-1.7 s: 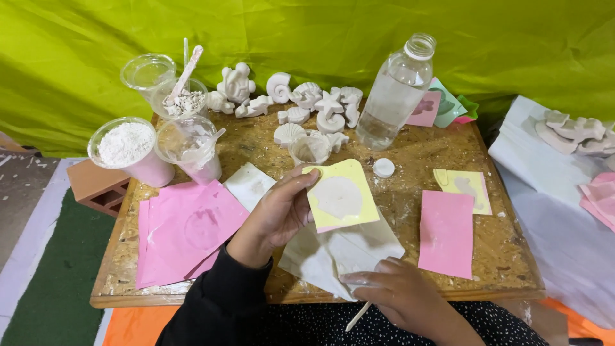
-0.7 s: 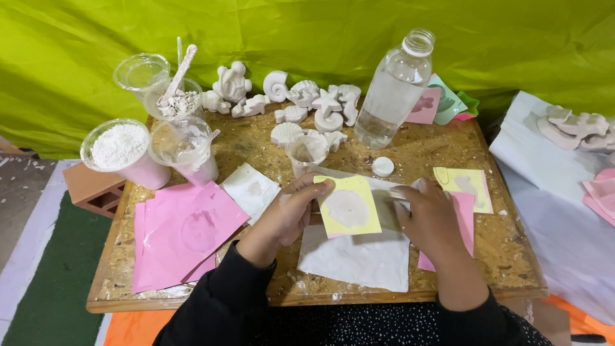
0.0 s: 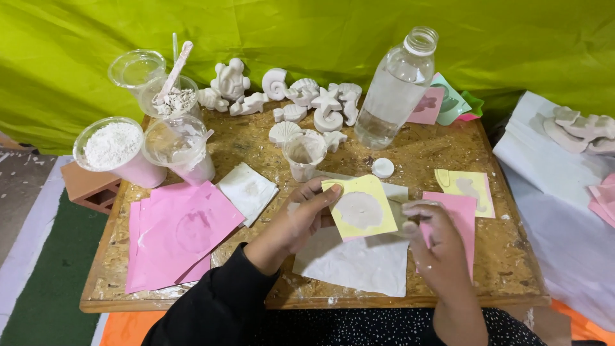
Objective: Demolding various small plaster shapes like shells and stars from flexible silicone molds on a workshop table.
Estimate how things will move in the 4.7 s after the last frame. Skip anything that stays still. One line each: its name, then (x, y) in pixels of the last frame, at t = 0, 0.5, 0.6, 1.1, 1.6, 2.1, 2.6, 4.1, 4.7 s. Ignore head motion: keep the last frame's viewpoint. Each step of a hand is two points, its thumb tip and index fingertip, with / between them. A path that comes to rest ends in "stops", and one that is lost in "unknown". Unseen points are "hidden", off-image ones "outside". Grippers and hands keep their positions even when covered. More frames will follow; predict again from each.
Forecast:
yellow silicone shell mold: (359, 208) (365, 213) (365, 213) (365, 210) (365, 209) (363, 199) (358, 202) (349, 194) (354, 198)
plaster scallop shell: (358, 210) (364, 216) (364, 217) (365, 214) (366, 221) (373, 224) (376, 228) (349, 261) (347, 259)
plaster-coated wooden stick: (402, 203) (422, 209) stops
left hand: (338, 190)/(347, 188) (341, 194)/(352, 192) (340, 194)/(347, 194) (341, 196)/(344, 196) (358, 207)/(362, 197) (360, 211)/(352, 195) (364, 219)/(348, 194) (352, 202)/(339, 186) (353, 210)/(342, 181)
right hand: (407, 223)/(404, 209) (395, 236)/(398, 235) (395, 234)/(397, 234) (395, 231)/(399, 229) (397, 233)/(400, 232) (400, 222)/(391, 201) (376, 235)/(387, 207) (356, 272)/(351, 261) (366, 276)/(358, 248)

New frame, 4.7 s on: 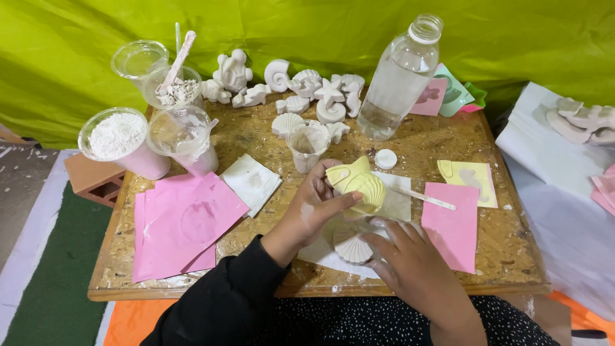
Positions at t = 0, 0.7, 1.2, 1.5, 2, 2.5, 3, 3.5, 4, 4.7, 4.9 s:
yellow silicone shell mold: (358, 185) (376, 208) (373, 216) (388, 214) (495, 122) (470, 133) stops
plaster scallop shell: (353, 245) (355, 252) (355, 252) (355, 252) (357, 250) (359, 248) (372, 207) (372, 191) (357, 184) (359, 194) (359, 195)
plaster-coated wooden stick: (424, 197) (424, 197) (424, 197) (424, 197) (424, 197) (424, 197) (424, 197) (423, 188) (400, 169) (376, 177) (374, 180)
left hand: (357, 198)/(346, 169) (367, 218)/(368, 192) (353, 213)/(353, 205) (378, 234)/(369, 193) (354, 283)/(364, 226) (347, 272)/(364, 232) (373, 230)/(371, 201) (356, 183)/(378, 200) (330, 164)/(371, 176) (339, 173)/(371, 169) (339, 170)/(373, 167)
right hand: (370, 264)/(362, 237) (387, 231)/(392, 212) (389, 225)/(398, 227) (399, 215)/(417, 200) (506, 134)/(505, 121) (484, 135)/(487, 129) (422, 193)/(416, 185) (420, 193)/(421, 191) (407, 172)/(405, 161) (378, 188)/(374, 182) (376, 187)/(373, 181)

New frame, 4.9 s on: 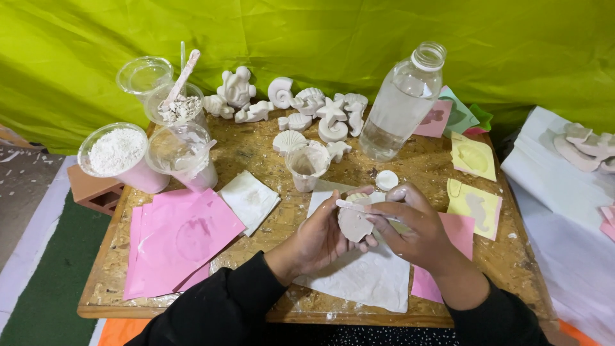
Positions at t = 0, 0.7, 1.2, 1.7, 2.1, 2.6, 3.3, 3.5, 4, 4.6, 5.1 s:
plaster scallop shell: (355, 219) (354, 216) (349, 215) (347, 210) (344, 207) (346, 206) (347, 205) (360, 217) (365, 213) (370, 203) (369, 202)
plaster-coated wooden stick: (368, 210) (381, 205) (379, 209) (377, 217) (376, 219) (370, 227) (375, 258) stops
left hand: (335, 192)/(371, 189) (330, 187)/(371, 188) (326, 183)/(370, 187) (323, 180)/(366, 182) (317, 179)/(360, 181) (317, 178)/(359, 190) (353, 214)/(354, 174) (370, 242)/(365, 188) (376, 243)/(361, 186) (358, 215)/(345, 180) (355, 210)/(356, 202)
right hand: (372, 213)/(369, 207) (375, 210)/(373, 200) (378, 211)/(375, 202) (377, 222)/(372, 212) (376, 224)/(371, 214) (373, 232)/(366, 223) (379, 263)/(375, 249) (385, 233)/(374, 204) (377, 217)/(371, 199) (379, 212)/(387, 175) (390, 196)/(395, 169)

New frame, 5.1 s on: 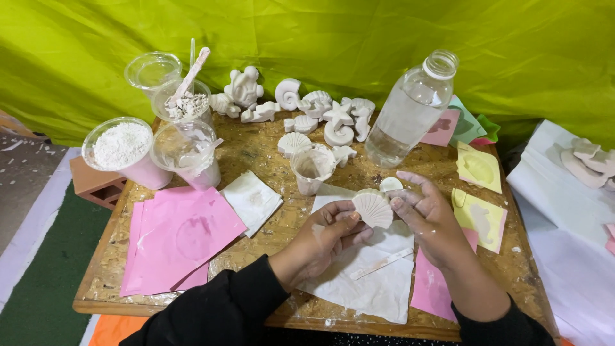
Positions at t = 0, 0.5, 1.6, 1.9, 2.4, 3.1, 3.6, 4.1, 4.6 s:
plaster scallop shell: (373, 208) (372, 205) (364, 184) (329, 146) (273, 122) (267, 124) (272, 126) stops
large white paper napkin: (359, 255) (359, 255) (359, 255) (359, 255) (359, 255) (359, 255) (359, 255) (359, 255) (340, 273)
small plaster-stained plastic cup: (311, 170) (311, 170) (279, 158) (259, 171) (235, 183) (243, 180) (248, 174) (277, 169) (284, 173)
left hand: (358, 215)/(359, 207) (362, 218)/(358, 208) (297, 175)/(250, 134) (281, 179)/(214, 158) (261, 197)/(191, 180) (270, 189)/(203, 173) (276, 182)/(213, 164) (300, 177)/(266, 151) (305, 185)/(265, 146)
right hand: (395, 203)/(400, 175) (390, 213)/(397, 170) (381, 190)/(386, 154) (341, 150)/(349, 127) (279, 119)/(280, 101) (271, 122)/(272, 115) (279, 122)/(276, 107) (351, 260)/(348, 219) (359, 300)/(340, 247)

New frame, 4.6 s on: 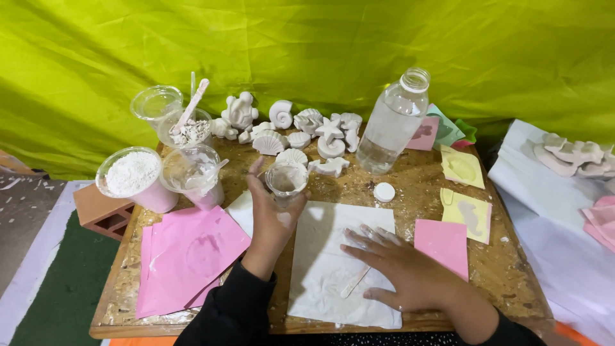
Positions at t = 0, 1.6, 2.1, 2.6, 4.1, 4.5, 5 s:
pink silicone mold with plaster star: hidden (609, 207) (596, 216) (609, 221) (362, 220) (364, 219) (374, 224)
pink paper square with damp mark: hidden (596, 219) (579, 227) (602, 233) (402, 242) (252, 295) (197, 246)
right hand: (364, 295)/(341, 247) (605, 234)/(603, 228) (561, 230)/outside (608, 227)/(608, 218) (435, 242)/(417, 237) (245, 343)/(234, 315) (180, 312)/(177, 262)

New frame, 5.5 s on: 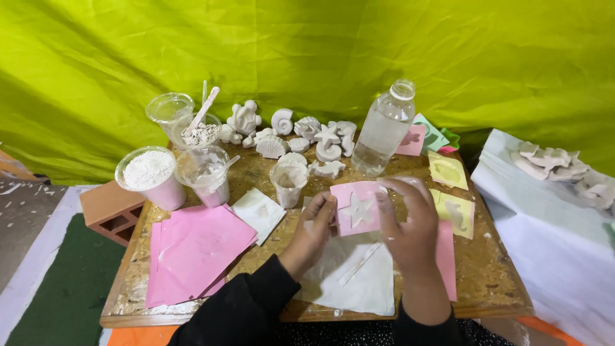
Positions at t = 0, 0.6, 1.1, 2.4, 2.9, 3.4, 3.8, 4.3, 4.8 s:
pink silicone mold with plaster star: (358, 208) (366, 216) (364, 224) (369, 186) (367, 194) stops
left hand: (329, 198)/(340, 200) (348, 205)/(351, 214) (353, 207)/(355, 213) (351, 190)/(352, 191) (348, 191)/(351, 196) (349, 189)/(347, 198) (349, 189)/(348, 199) (347, 189)/(346, 198) (342, 189)/(341, 198)
right hand: (378, 193)/(378, 182) (379, 222)/(379, 228) (382, 228)/(382, 230) (391, 178)/(384, 180) (382, 184)/(383, 192) (380, 183)/(384, 195) (381, 182)/(384, 193) (382, 180)/(383, 191) (377, 174)/(372, 185)

